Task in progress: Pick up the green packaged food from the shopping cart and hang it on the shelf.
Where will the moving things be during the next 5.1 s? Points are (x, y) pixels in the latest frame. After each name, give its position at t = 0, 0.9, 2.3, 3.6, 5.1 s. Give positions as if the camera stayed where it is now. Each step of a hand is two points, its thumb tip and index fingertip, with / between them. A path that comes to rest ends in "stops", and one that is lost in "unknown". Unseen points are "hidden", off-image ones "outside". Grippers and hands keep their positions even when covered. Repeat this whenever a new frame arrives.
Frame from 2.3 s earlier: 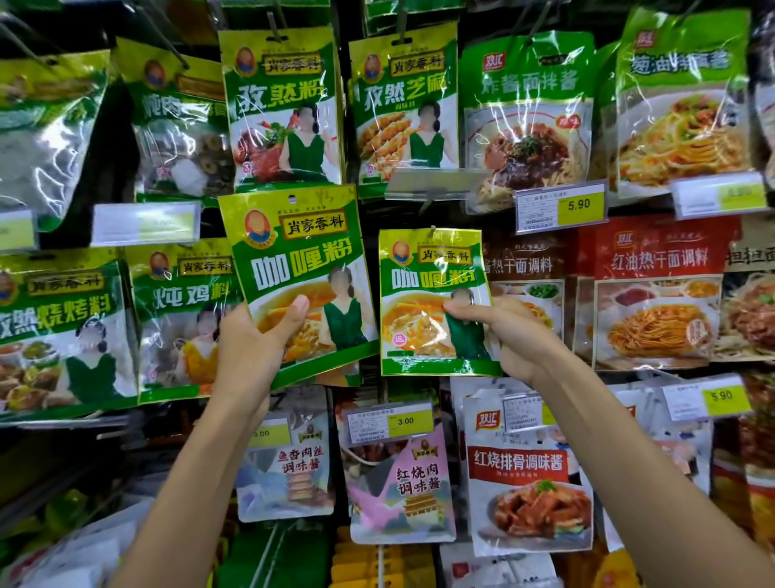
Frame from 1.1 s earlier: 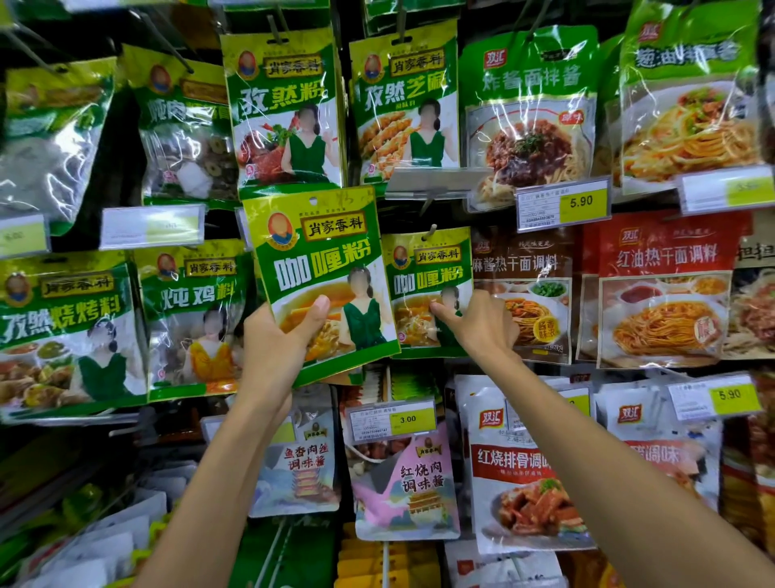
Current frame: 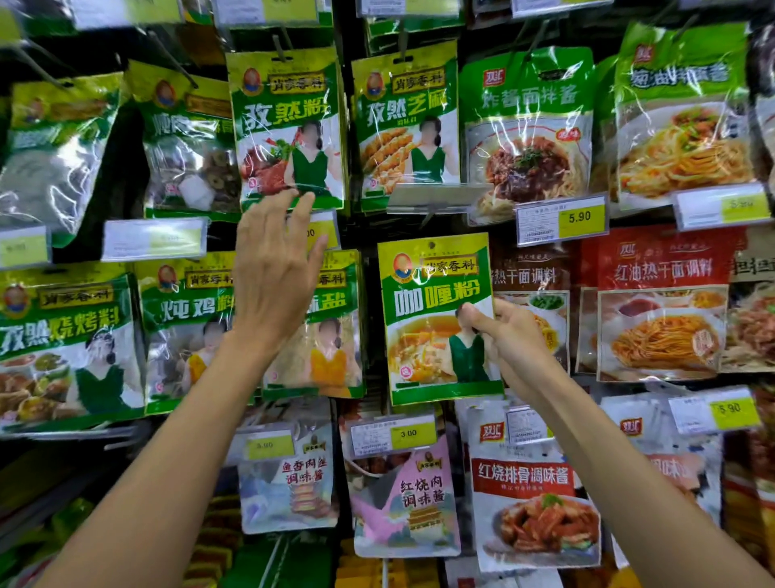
green curry powder packet: (441, 319) (424, 308) hidden hidden (444, 318)
green curry powder packet: hidden hidden outside outside (548, 371)
left hand: (318, 228)/(297, 196) (321, 239)/(298, 205) outside outside (539, 384)/(526, 366)
right hand: (461, 304)/(454, 315) (445, 295)/(459, 323) unknown

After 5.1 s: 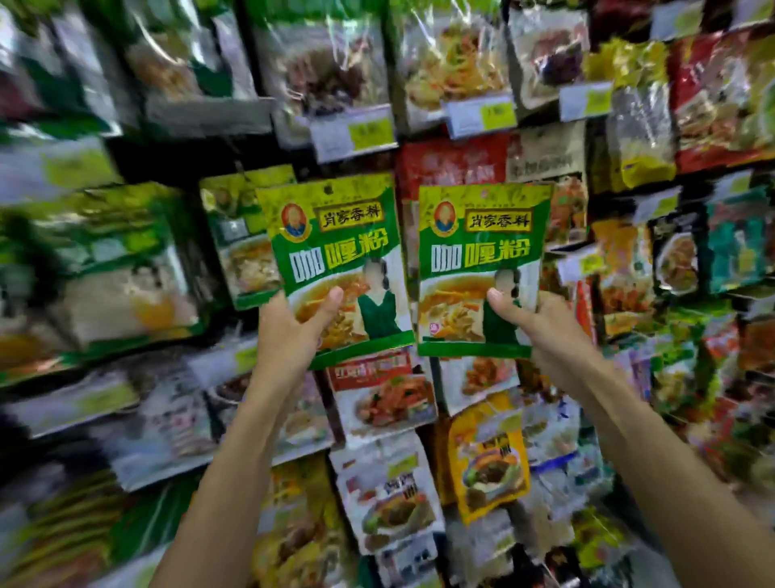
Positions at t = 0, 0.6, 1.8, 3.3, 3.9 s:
green curry powder packet: (481, 270) (271, 239) (269, 238) (198, 239) hidden
green curry powder packet: (340, 270) (50, 238) (74, 240) (258, 239) (268, 238)
left hand: (340, 284)/(331, 271) (66, 250)/(57, 261) (98, 250)/(88, 244) (80, 174)/(37, 136) (78, 170)/(36, 137)
right hand: (484, 290)/(474, 300) (278, 246)/(291, 263) (268, 241)/(296, 255) (276, 226)/(283, 248) (280, 228)/(307, 244)

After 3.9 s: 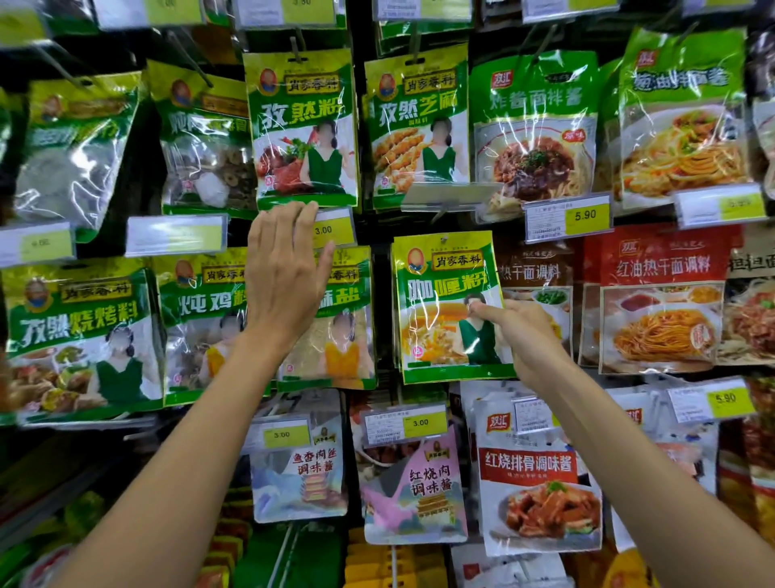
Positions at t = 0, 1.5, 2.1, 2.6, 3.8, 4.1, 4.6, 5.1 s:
green curry powder packet: (452, 307) hidden hidden hidden hidden hidden hidden (502, 306)
green curry powder packet: hidden hidden hidden hidden hidden hidden outside (578, 352)
green curry powder packet: hidden hidden hidden hidden outside outside outside (445, 339)
left hand: (326, 234)/(302, 205) outside outside unknown
right hand: (467, 298)/(481, 315) outside unknown

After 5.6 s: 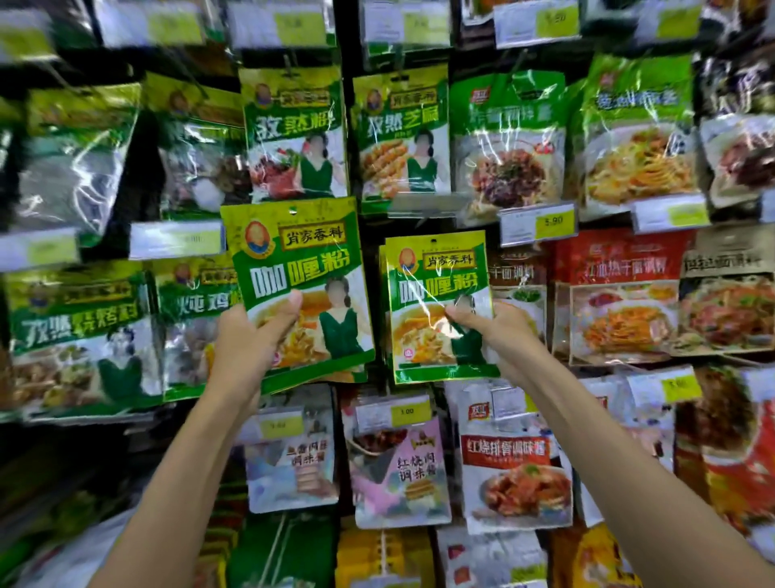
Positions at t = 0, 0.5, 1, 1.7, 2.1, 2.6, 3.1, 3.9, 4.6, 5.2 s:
green curry powder packet: (299, 292) (318, 291) (364, 308) (441, 325) (439, 308) (437, 307) (434, 306) (425, 305) stops
left hand: (304, 287)/(279, 291) (316, 287)/(305, 308) (365, 304)/(352, 311) (325, 237)/(309, 223) (324, 234)/(308, 211) (324, 233)/(308, 211) (323, 235)/(309, 211) (323, 236)/(310, 211) (564, 470)/(563, 461) outside
right hand: (443, 307)/(452, 315) (435, 305)/(442, 312) (489, 309)/(490, 304) (452, 310)/(451, 333) (451, 291)/(455, 323) (445, 290)/(457, 312) (443, 304)/(449, 315) (441, 312)/(462, 319) (699, 499)/(678, 494) unknown

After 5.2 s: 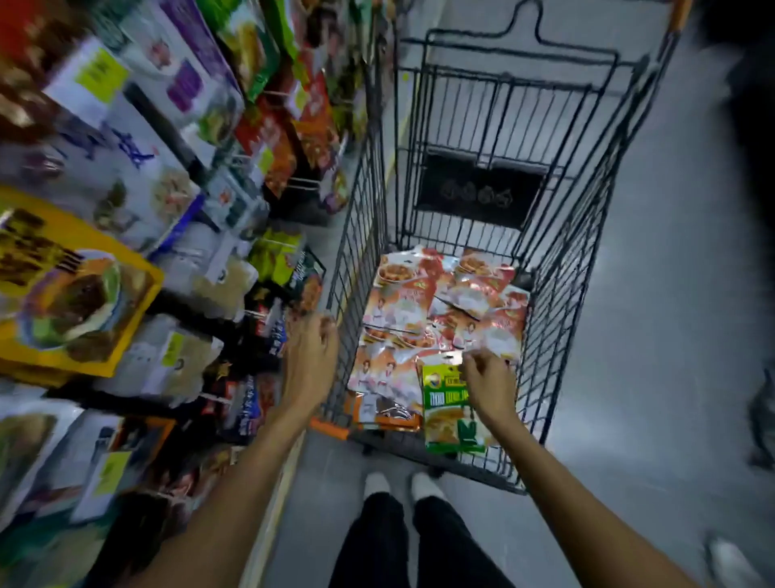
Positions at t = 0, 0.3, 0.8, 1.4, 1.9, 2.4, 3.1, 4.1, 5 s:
green curry powder packet: (453, 407) (450, 404) (445, 404) (441, 406) (385, 272) hidden hidden hidden hidden
left hand: (330, 324)/(327, 314) (330, 307)/(308, 285) (333, 316)/(326, 305) (333, 315)/(333, 308) (261, 272)/(265, 269) unknown
right hand: (469, 355)/(463, 376) (460, 387)/(473, 385) (448, 407)/(484, 407) (447, 410)/(453, 415) (394, 281)/(397, 286) unknown

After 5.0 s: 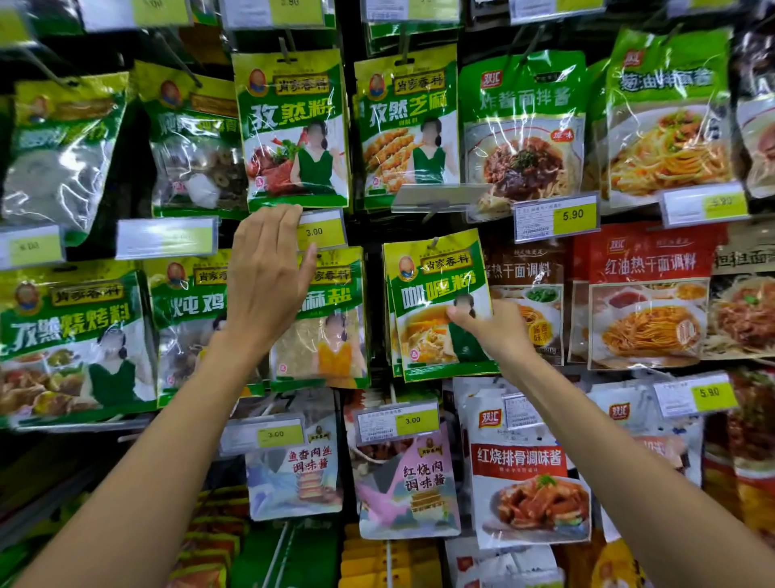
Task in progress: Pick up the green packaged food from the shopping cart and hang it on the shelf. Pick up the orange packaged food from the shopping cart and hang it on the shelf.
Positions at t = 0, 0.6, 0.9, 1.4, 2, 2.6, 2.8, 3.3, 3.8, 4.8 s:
green curry powder packet: (441, 304) (434, 308) (439, 307) (458, 318) hidden hidden hidden hidden hidden hidden
left hand: (310, 237)/(287, 208) (311, 238)/(289, 209) (310, 237)/(289, 208) (579, 463)/(570, 459) outside outside outside outside outside outside
right hand: (447, 305)/(462, 320) (445, 338)/(482, 335) (455, 339)/(483, 323) outside/(759, 523) unknown

